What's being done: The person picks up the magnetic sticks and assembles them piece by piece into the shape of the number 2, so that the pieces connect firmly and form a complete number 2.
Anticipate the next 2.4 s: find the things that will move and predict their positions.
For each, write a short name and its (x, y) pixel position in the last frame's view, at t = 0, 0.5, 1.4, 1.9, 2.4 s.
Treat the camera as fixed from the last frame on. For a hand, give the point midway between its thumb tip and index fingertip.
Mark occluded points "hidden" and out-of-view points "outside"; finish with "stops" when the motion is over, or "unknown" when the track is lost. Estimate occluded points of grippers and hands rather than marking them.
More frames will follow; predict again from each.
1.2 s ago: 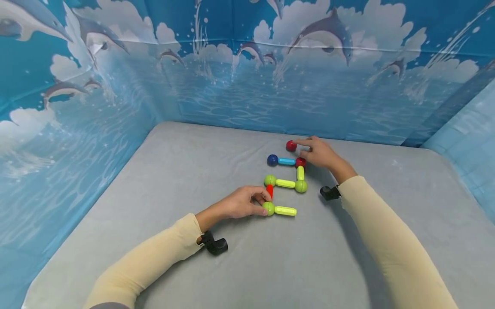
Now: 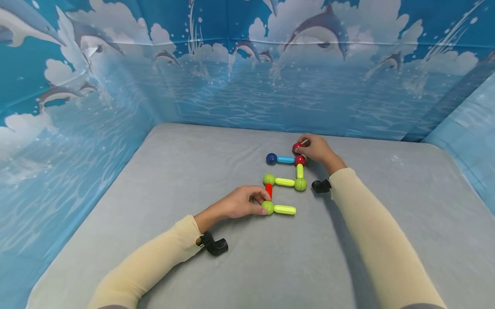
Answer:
red magnetic ball: (297, 149) (305, 147) (341, 196) (339, 205) (328, 212)
right hand: (305, 146) (310, 145) (347, 197) (344, 207) (333, 213)

